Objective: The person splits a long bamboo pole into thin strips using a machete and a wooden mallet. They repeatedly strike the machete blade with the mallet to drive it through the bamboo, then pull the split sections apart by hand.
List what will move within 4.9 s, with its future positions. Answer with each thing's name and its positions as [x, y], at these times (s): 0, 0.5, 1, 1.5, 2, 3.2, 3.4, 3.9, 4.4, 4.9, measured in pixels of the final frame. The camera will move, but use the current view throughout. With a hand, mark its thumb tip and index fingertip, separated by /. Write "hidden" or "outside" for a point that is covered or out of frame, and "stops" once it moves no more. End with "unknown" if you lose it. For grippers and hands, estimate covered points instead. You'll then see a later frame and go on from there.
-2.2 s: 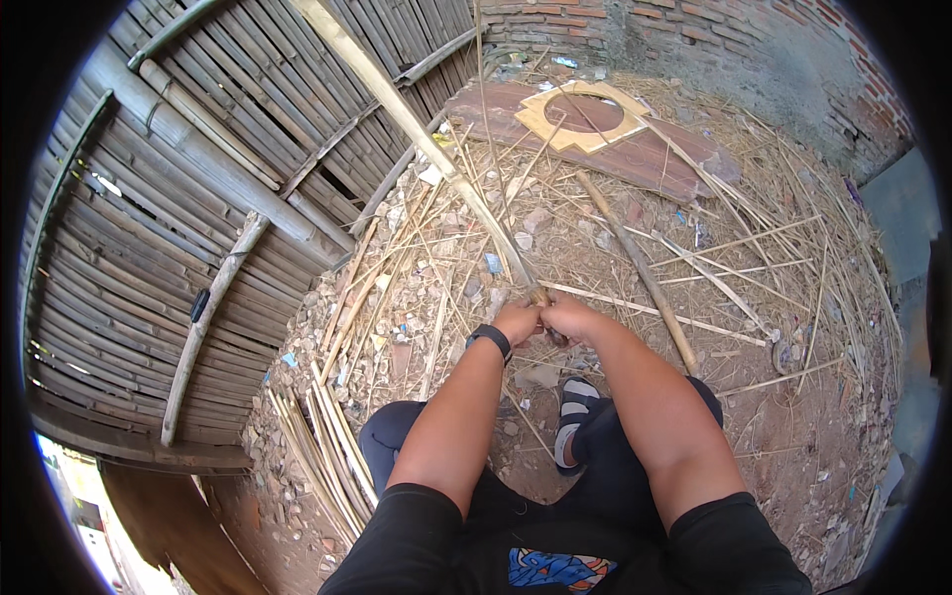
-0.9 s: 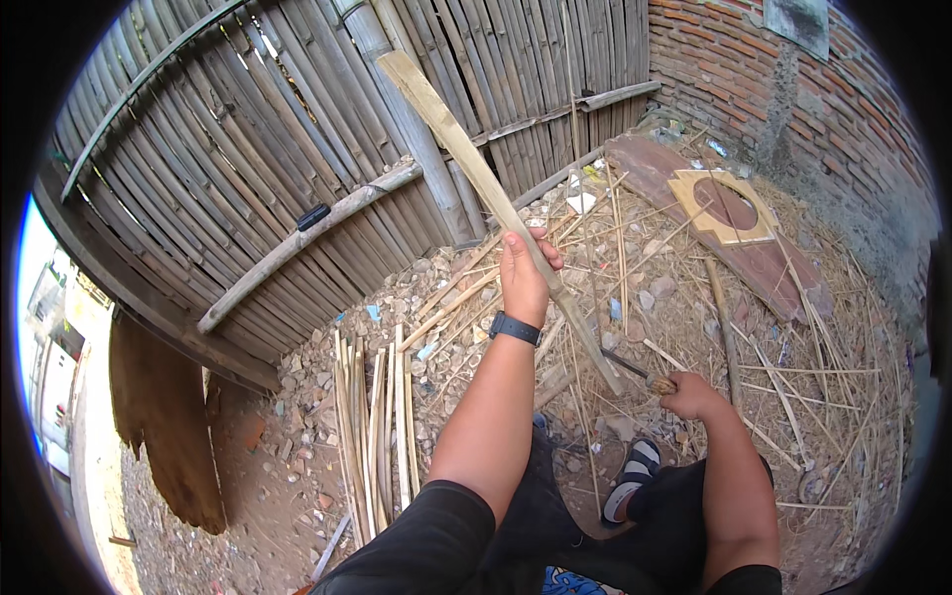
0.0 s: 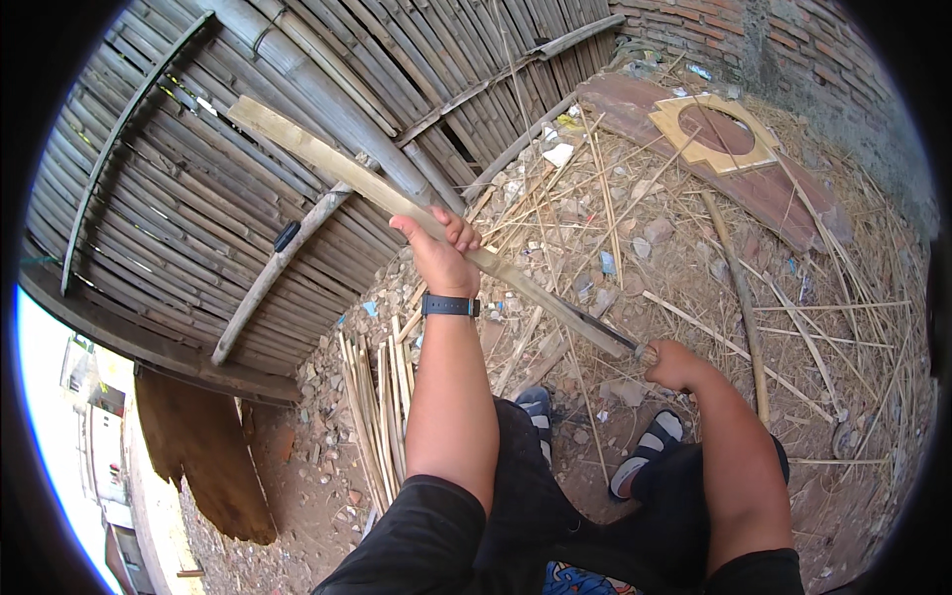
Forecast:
long split bamboo slat: [434, 226] [454, 245] [453, 244] [474, 231] [464, 230] [458, 234] [459, 237] [457, 229] [454, 249] [446, 231]
machete: [620, 339] [611, 336] [592, 324] [596, 323] [593, 322] [579, 309] [572, 310] [606, 331] [558, 311] [607, 353]
left hand: [382, 221]/[442, 221] [376, 222]/[437, 221] [372, 222]/[438, 221] [399, 214]/[473, 217] [391, 212]/[464, 214] [375, 219]/[453, 215] [379, 215]/[456, 212] [378, 216]/[454, 213] [359, 221]/[429, 216] [372, 216]/[445, 212]
right hand: [651, 375]/[649, 356] [640, 380]/[644, 359] [627, 371]/[628, 349] [627, 366]/[627, 349] [619, 365]/[622, 345] [610, 360]/[613, 342] [621, 373]/[625, 354] [629, 376]/[632, 368] [602, 371]/[608, 357] [626, 382]/[631, 376]

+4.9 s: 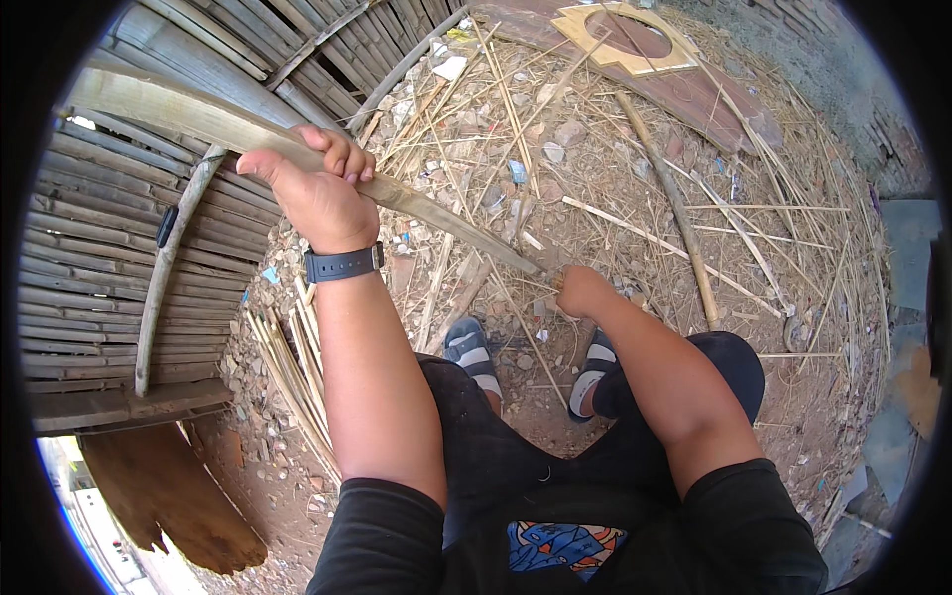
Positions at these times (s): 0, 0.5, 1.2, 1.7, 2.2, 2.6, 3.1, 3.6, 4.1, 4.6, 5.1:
long split bamboo slat: [320, 164] [309, 205] [312, 199] [297, 203] [308, 203] [333, 193] [330, 184] [314, 192] [297, 181] [297, 189] [304, 196]
machete: [535, 269] [707, 266] [683, 296] stops
left hand: [223, 170]/[317, 140] [211, 210]/[285, 175] [216, 207]/[292, 173] [219, 216]/[293, 179] [211, 211]/[289, 173] [220, 187]/[298, 159] [227, 187]/[310, 157] [230, 198]/[306, 166] [232, 201]/[309, 167] [234, 199]/[313, 167] [233, 214]/[316, 177]
right hand: [563, 298]/[566, 290] [750, 318]/[754, 301] [685, 516]/[668, 521] [716, 505]/[688, 511] [741, 474]/[709, 480] [728, 455]/[714, 460] [699, 579]/[681, 584] [608, 589]/[607, 585] outside outside [473, 570]/[438, 556]

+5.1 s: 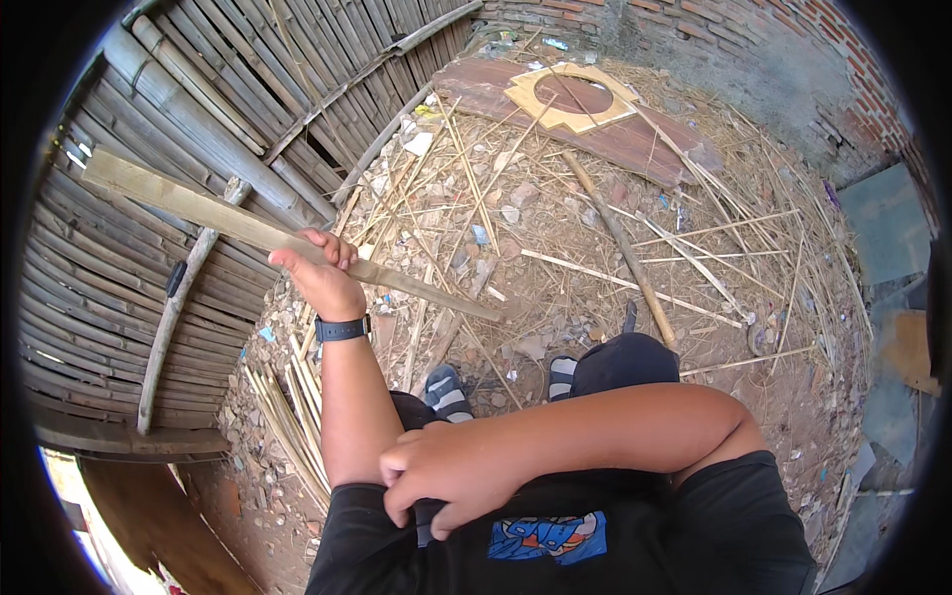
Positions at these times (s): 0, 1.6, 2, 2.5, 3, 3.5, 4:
long split bamboo slat: [309, 253] [369, 250] [372, 230] [324, 226] [286, 264] [300, 258] [301, 259]
machete: [629, 318] [622, 342] [615, 320] [592, 256] [453, 296] [467, 298] [461, 302]
left hand: [260, 262]/[316, 240] [253, 216]/[310, 207] [273, 201]/[334, 195] [265, 226]/[322, 211] [224, 269]/[273, 245] [237, 260]/[288, 238] [233, 263]/[289, 242]
right hand: [443, 536]/[412, 524] [622, 390]/[626, 394] [638, 371]/[638, 375] [656, 306]/[656, 303] [525, 319]/[536, 318] [515, 322]/[527, 319] [481, 326]/[497, 316]

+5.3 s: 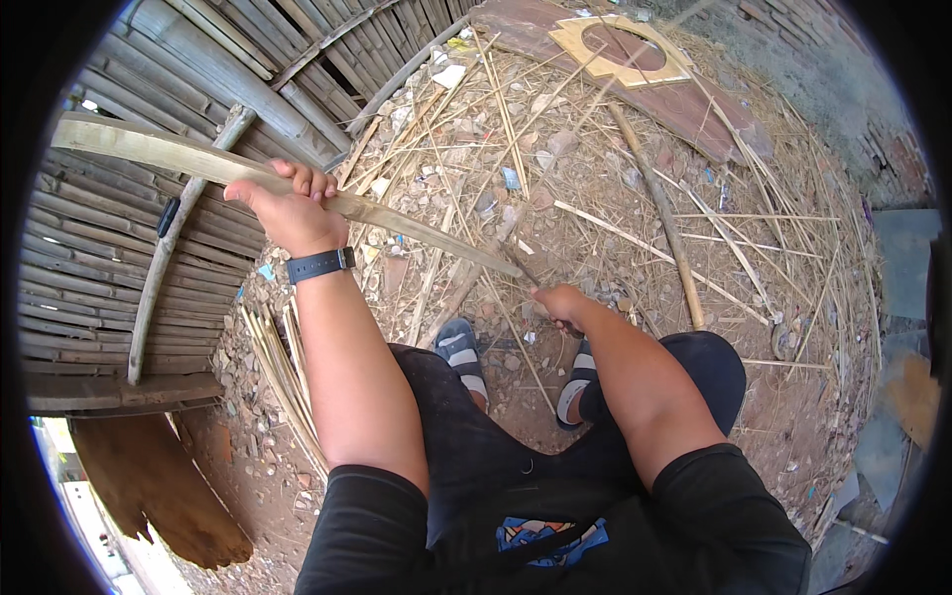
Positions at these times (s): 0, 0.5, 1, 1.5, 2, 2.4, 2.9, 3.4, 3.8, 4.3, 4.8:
long split bamboo slat: [303, 190] [254, 223] [269, 219] [266, 223] [283, 214] [278, 219] [296, 211] [303, 213] [315, 215] [308, 210] [299, 219]
machete: [533, 278] [557, 199] [569, 161] [567, 176] [572, 160] [570, 169] [563, 160] [580, 147] [593, 185] [580, 164] [571, 177]
left hand: [212, 200]/[285, 167] [123, 307]/[165, 240] [140, 320]/[164, 263] [133, 324]/[158, 263] [144, 319]/[167, 262] [150, 310]/[177, 252] [157, 305]/[185, 253] [165, 302]/[193, 254] [165, 287]/[199, 243] [159, 303]/[187, 255] [145, 311]/[173, 260]
right hand: [531, 295]/[545, 310] [570, 226]/[597, 225] [583, 208]/[610, 202] [573, 204]/[592, 211] [583, 205]/[606, 200] [585, 210]/[609, 205] [581, 208]/[601, 197] [607, 207]/[623, 197] [613, 231]/[629, 232] [612, 216]/[619, 201] [591, 227]/[600, 217]

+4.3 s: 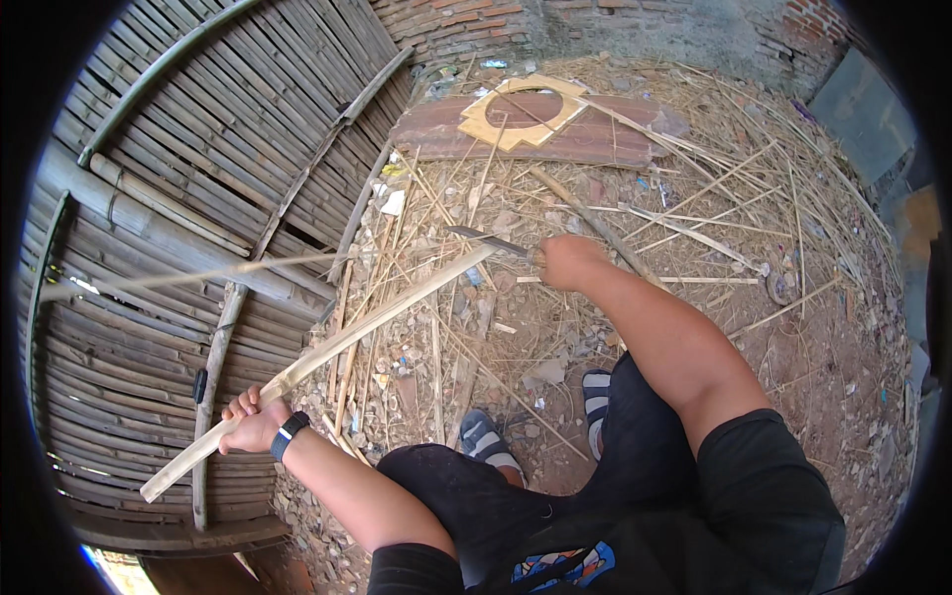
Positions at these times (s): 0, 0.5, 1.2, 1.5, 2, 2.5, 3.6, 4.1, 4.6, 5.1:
long split bamboo slat: [309, 361] [304, 370] [313, 359] [327, 353] [320, 351] [327, 347] [316, 346] [298, 364] [293, 409] [279, 390]
machete: [504, 245] [502, 260] [510, 234] [534, 244] [509, 230] [463, 265] [499, 237] [482, 238] [475, 235] [462, 315]
left hand: [214, 451]/[228, 413] [205, 457]/[219, 417] [218, 448]/[231, 412] [218, 436]/[235, 403] [217, 450]/[230, 412] [222, 449]/[233, 411] [202, 454]/[216, 416] [198, 494]/[200, 458] [205, 544]/[208, 508] [179, 461]/[201, 408]
right hand: [547, 275]/[551, 259] [533, 293]/[541, 280] [559, 269]/[557, 258] [577, 275]/[578, 261] [570, 256]/[562, 244] [546, 272]/[536, 258] [555, 265]/[561, 240] [554, 277]/[552, 251] [540, 262]/[537, 240] [513, 328]/[517, 305]

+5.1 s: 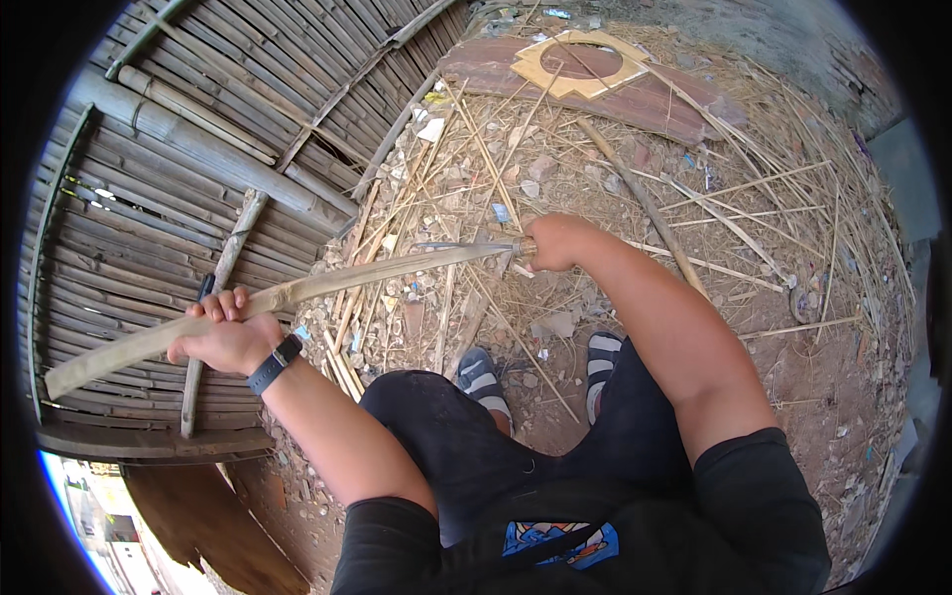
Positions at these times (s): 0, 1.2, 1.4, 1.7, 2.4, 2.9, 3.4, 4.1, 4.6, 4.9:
long split bamboo slat: [280, 296] [302, 278] [303, 273] [311, 282] [312, 281] [315, 280] [303, 282] [307, 280] [313, 276] [355, 240]
machete: [483, 247] [522, 297] [524, 294] [470, 287] [524, 293] [524, 295] [500, 295] [499, 300] [507, 280] [565, 243]
left hand: [166, 364]/[196, 309] [220, 294]/[267, 264] [222, 290]/[270, 261] [221, 303]/[264, 272] [228, 305]/[267, 274] [226, 302]/[268, 269] [191, 305]/[244, 265] [195, 303]/[248, 262] [199, 300]/[253, 259] [210, 272]/[274, 224]
right hand: [533, 270]/[541, 248] [542, 330]/[546, 335] [541, 326]/[546, 331] [524, 320]/[524, 308] [548, 327]/[553, 324] [541, 330]/[547, 328] [522, 316]/[534, 317] [521, 314]/[533, 316] [526, 297]/[548, 293] [596, 257]/[610, 244]

